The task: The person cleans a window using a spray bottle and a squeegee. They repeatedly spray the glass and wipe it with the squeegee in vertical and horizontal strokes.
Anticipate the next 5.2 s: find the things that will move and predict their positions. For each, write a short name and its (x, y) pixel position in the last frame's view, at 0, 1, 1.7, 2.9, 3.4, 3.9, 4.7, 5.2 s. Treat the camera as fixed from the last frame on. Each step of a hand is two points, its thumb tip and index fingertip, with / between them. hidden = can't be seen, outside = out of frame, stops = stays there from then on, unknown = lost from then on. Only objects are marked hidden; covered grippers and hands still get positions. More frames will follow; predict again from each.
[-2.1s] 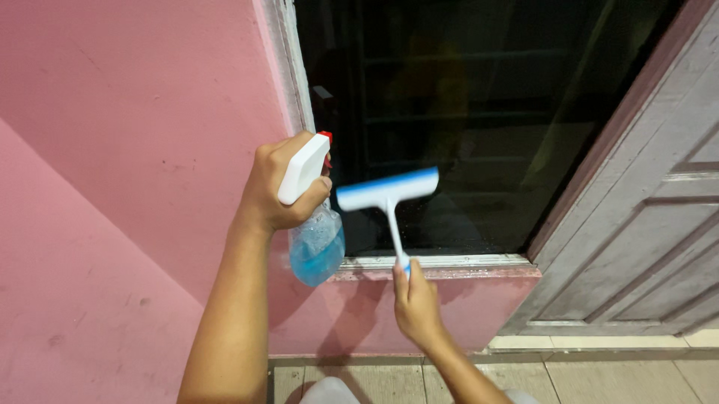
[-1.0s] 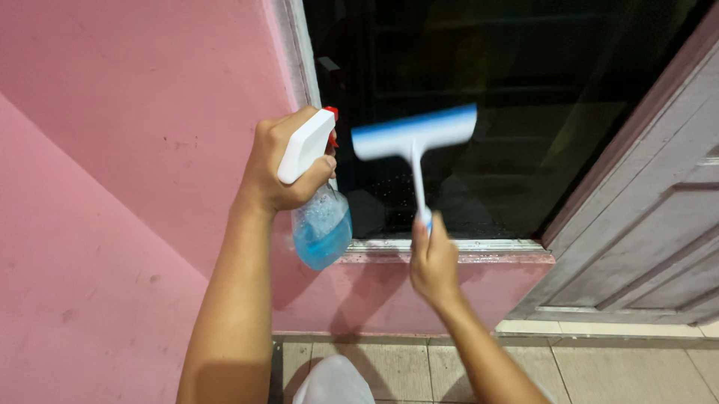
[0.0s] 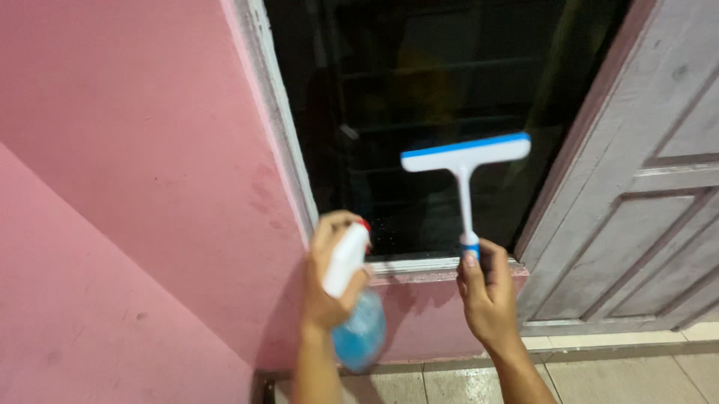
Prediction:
spray bottle with blue liquid: (355, 301) (330, 304) (331, 301) (328, 300) (328, 298) (327, 296) stops
white and blue squeegee: (465, 168) (465, 145) (435, 173) (381, 188) (373, 104) (382, 243) (410, 225) (429, 247)
left hand: (366, 270)/(360, 231) (329, 254)/(320, 236) stops
right hand: (468, 259)/(464, 249) (464, 238)/(483, 196) (437, 258)/(452, 220) (384, 267)/(394, 227) (378, 204)/(390, 160) (391, 312)/(397, 279) (411, 298)/(420, 269) (432, 313)/(437, 286)

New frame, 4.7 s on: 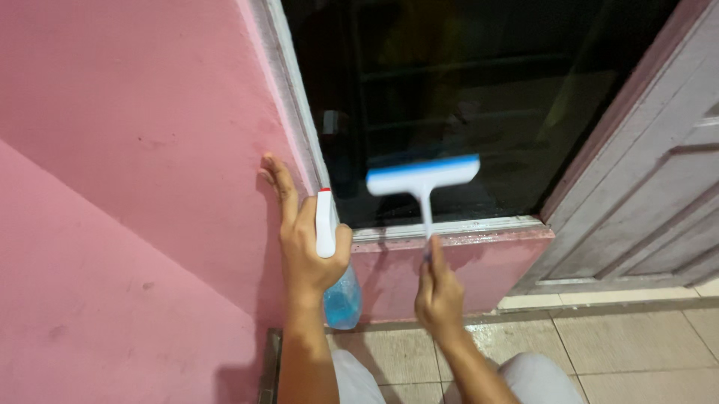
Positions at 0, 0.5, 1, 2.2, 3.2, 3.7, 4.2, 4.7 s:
white and blue squeegee: (425, 189) (443, 211) (448, 232) (488, 213) (563, 12) (530, 122) (520, 150) outside
right hand: (425, 265)/(435, 236) (445, 280)/(451, 252) (459, 294)/(467, 266) (489, 283)/(502, 252) (537, 152)/(574, 100) (519, 217)/(544, 181) (509, 232)/(529, 197) (551, 133)/(592, 75)

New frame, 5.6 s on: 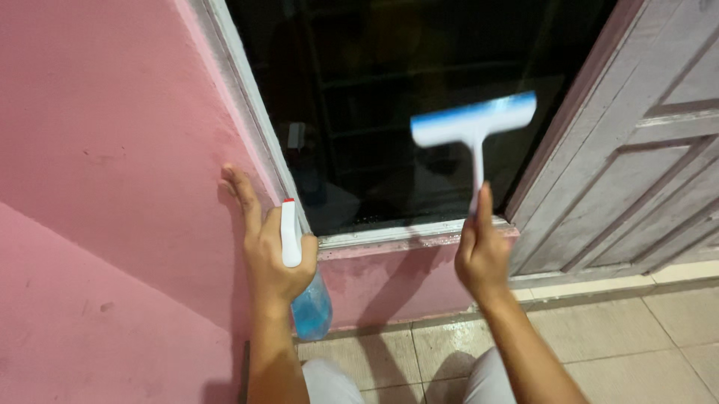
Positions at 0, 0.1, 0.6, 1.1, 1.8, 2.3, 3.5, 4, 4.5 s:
spray bottle with blue liquid: (303, 277) (302, 274) (305, 266) (307, 262) (307, 266) (303, 271) (299, 277) stops
white and blue squeegee: (475, 136) (465, 185) (456, 227) (477, 212) (469, 228) (499, 129) (456, 198) (455, 127) (426, 138)
right hand: (469, 217)/(487, 184) (463, 255)/(477, 224) (463, 291)/(472, 258) (481, 280)/(491, 250) (476, 293)/(487, 263) (493, 220)/(511, 183) (454, 270)/(471, 238) (447, 214)/(466, 174) (445, 223)/(443, 201)

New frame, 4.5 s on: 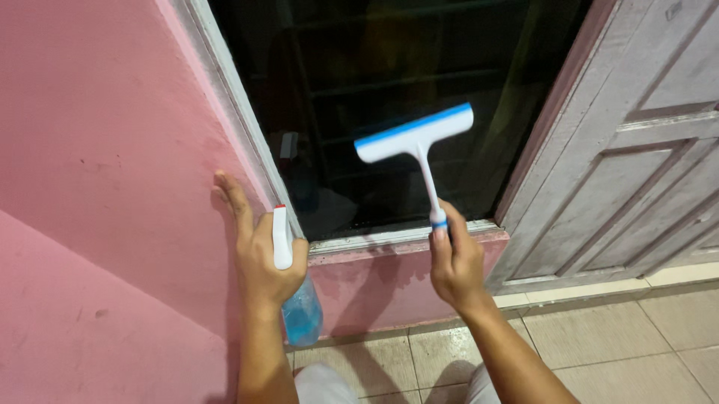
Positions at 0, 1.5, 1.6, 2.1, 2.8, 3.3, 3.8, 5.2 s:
white and blue squeegee: (419, 148) (463, 148) (448, 191) (473, 129) outside (441, 190) outside (518, 29)
right hand: (438, 229)/(436, 208) (465, 219)/(452, 235) (450, 251)/(438, 268) (474, 208)/(460, 225) (497, 113)/(540, 61) (443, 259)/(454, 225) (502, 107)/(528, 31) (507, 140)/(530, 88)

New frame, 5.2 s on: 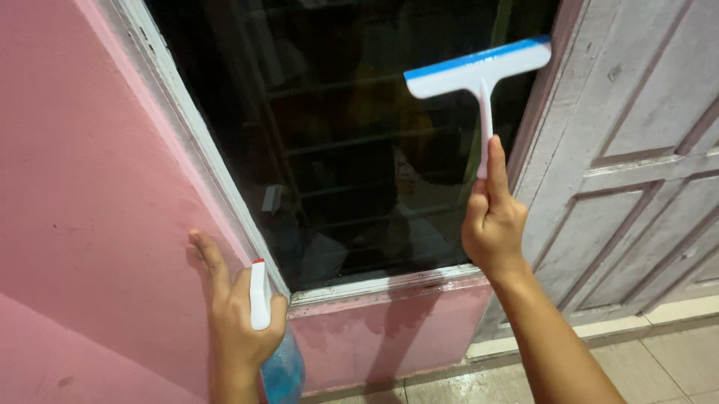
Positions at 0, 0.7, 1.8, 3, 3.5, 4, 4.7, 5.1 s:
spray bottle with blue liquid: (273, 339) (276, 332) (266, 354) (266, 369) (272, 365) (269, 364) (270, 355) (268, 352)
white and blue squeegee: (482, 85) (470, 169) (434, 187) (398, 222) (320, 58) (388, 216) (409, 261) (382, 226)
left hand: (272, 296)/(265, 266) (274, 289)/(265, 271) (266, 305)/(257, 291) (268, 311)/(261, 291) stops
right hand: (484, 186)/(499, 138) (465, 251)/(481, 212) (446, 274)/(461, 232) (402, 297)/(411, 256) (331, 176)/(346, 120) (394, 290)/(407, 253) (414, 325)/(422, 293) (385, 299)/(394, 265)

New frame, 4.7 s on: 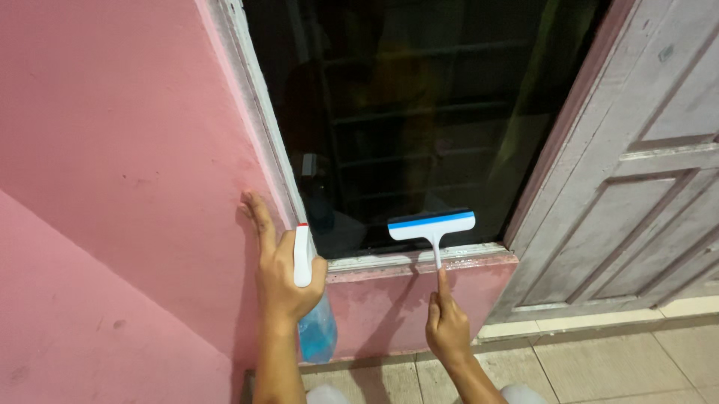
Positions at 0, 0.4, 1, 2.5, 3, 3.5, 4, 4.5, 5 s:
white and blue squeegee: (434, 236) (412, 199) (415, 235) (499, 137) (515, 102) (462, 245) (455, 218) (427, 256) (416, 155)
left hand: (314, 255)/(308, 235) (314, 256)/(307, 240) (313, 254)/(306, 228) (305, 250)/(300, 221) (306, 252)/(299, 224) (313, 251)/(308, 231) (310, 248)/(303, 235) stops
right hand: (433, 296)/(444, 266) (409, 267)/(421, 236) (419, 299)/(431, 267) (503, 214)/(490, 225) (514, 179)/(499, 199) (469, 296)/(463, 312) (461, 278)/(454, 293) (436, 306)/(430, 323) (418, 226)/(410, 241)

